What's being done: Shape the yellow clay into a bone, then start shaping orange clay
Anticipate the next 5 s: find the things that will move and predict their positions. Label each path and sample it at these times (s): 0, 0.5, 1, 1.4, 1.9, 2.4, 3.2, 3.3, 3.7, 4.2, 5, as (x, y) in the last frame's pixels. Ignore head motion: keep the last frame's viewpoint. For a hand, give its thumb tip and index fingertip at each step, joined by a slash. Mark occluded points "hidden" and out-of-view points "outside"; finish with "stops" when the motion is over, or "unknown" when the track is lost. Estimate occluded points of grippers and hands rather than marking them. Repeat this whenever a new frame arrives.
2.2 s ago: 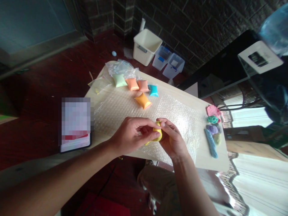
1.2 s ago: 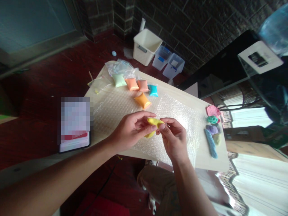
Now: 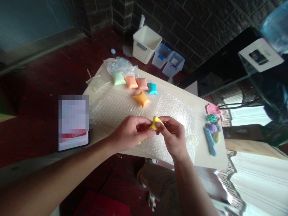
yellow clay piece: (154, 125) (153, 122) (153, 122) (155, 121) (153, 122) (154, 121) (155, 118) stops
left hand: (157, 131)/(156, 133) (157, 128)/(154, 127) (158, 128)/(153, 126) (157, 125)/(158, 121) (156, 126)/(158, 120) (154, 127)/(158, 118) (153, 124)/(152, 117) (154, 126)/(153, 116) (155, 126)/(156, 117) stops
right hand: (156, 124)/(156, 121) (158, 123)/(159, 118) (157, 127)/(156, 121) (159, 127)/(160, 119) (155, 130)/(158, 118) (157, 129)/(158, 119) (156, 128)/(159, 119) (156, 128)/(158, 121) (158, 126)/(159, 120) (157, 126)/(159, 122) (160, 125)/(160, 124)

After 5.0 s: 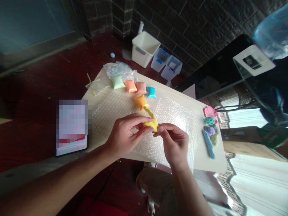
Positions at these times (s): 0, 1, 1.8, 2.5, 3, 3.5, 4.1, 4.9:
yellow clay piece: (154, 122) (146, 140) (138, 143) (139, 141) (140, 139) (140, 139) (140, 139) (153, 130)
left hand: (153, 129)/(154, 121) (154, 121)/(155, 126) (154, 127)/(154, 131) (155, 124)/(154, 129) (155, 123)/(153, 127) (154, 123)/(153, 128) (155, 125)/(152, 127) (155, 130)/(156, 122)
right hand: (158, 128)/(158, 128) (158, 131)/(157, 124) (155, 131)/(154, 129) (157, 127)/(156, 131) (158, 126)/(154, 140) (157, 129)/(154, 141) (153, 129)/(152, 142) (165, 122)/(156, 134)

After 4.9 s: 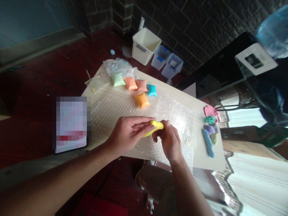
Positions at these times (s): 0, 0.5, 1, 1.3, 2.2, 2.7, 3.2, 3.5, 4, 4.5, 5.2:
yellow clay piece: (153, 128) (155, 125) (155, 123) (153, 120) (145, 116) (134, 116) (133, 118) (135, 117) (151, 117) (153, 116) (153, 124)
left hand: (156, 128)/(157, 120) (156, 131)/(152, 132) (152, 125)/(148, 120) (147, 121)/(145, 115) (134, 95)/(144, 100) (130, 87)/(139, 90) (128, 86)/(138, 93) (127, 85)/(137, 92) (148, 112)/(147, 107) (147, 119)/(143, 111) (151, 126)/(150, 122)
right hand: (165, 121)/(156, 132) (174, 118)/(164, 126) (163, 117)/(162, 125) (161, 119)/(160, 123) (149, 124)/(150, 121) (135, 130)/(135, 126) (132, 134)/(134, 128) (138, 129)/(140, 125) (158, 120)/(159, 116) (158, 121)/(162, 116) (154, 129)/(157, 123)

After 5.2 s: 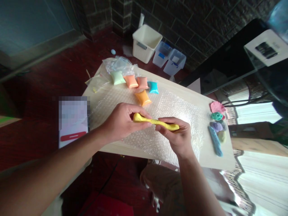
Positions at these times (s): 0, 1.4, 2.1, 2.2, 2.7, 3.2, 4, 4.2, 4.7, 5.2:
left hand: (153, 124)/(151, 120) (153, 125)/(153, 121) (153, 123)/(153, 119) (152, 123)/(152, 120) (151, 124)/(149, 121) (154, 127)/(154, 122) (154, 128)/(153, 124) (155, 126)/(153, 122) (156, 126)/(155, 123) (155, 127)/(154, 125)
right hand: (156, 127)/(159, 121) (155, 128)/(157, 124) (156, 126)/(159, 122) (156, 126)/(158, 123) (154, 128)/(156, 125) (156, 126)/(158, 124) (154, 128)/(157, 125) (155, 127)/(159, 123) (157, 126)/(158, 124) (155, 127)/(156, 126)

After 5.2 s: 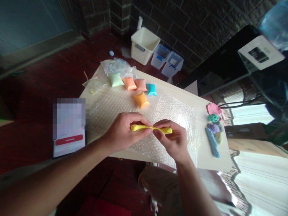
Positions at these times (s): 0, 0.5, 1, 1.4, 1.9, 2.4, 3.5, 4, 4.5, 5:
yellow clay piece: (152, 128) (154, 127) (150, 126) (152, 123) (150, 127) (157, 125) (155, 121) (155, 127) stops
left hand: (154, 130)/(153, 128) (155, 131)/(154, 126) (155, 130)/(150, 119) (149, 118)/(147, 120) (151, 122)/(148, 118) (158, 131)/(154, 128) (150, 120)/(148, 116) (147, 126)/(145, 115) (144, 129)/(146, 129) (144, 130)/(147, 129)
right hand: (154, 130)/(154, 129) (159, 126)/(160, 120) (152, 131)/(153, 122) (152, 128)/(152, 124) (147, 131)/(146, 127) (160, 121)/(161, 119) (165, 115)/(164, 117) (167, 124)/(166, 124) (171, 137)/(169, 127) (167, 137)/(164, 129)

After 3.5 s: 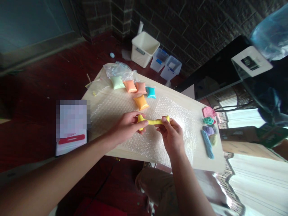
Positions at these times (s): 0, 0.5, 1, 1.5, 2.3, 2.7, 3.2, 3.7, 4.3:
yellow clay piece: (154, 122) (154, 129) (152, 129) (153, 128) (154, 129) (152, 128) (151, 128) (157, 125) (162, 124)
left hand: (149, 122)/(147, 118) (146, 127)/(145, 116) (143, 130)/(145, 130) (143, 131)/(146, 130) (137, 124)/(138, 118) (141, 130)/(143, 120) (141, 131)/(143, 124) (143, 127)/(147, 117) (148, 126)/(151, 114)
right hand: (163, 117)/(162, 119) (165, 126)/(164, 126) (169, 138)/(167, 128) (165, 138)/(161, 130) (171, 133)/(171, 128) (168, 136)/(167, 130) (160, 139)/(162, 126) (166, 133)/(169, 123) (173, 135)/(177, 123)

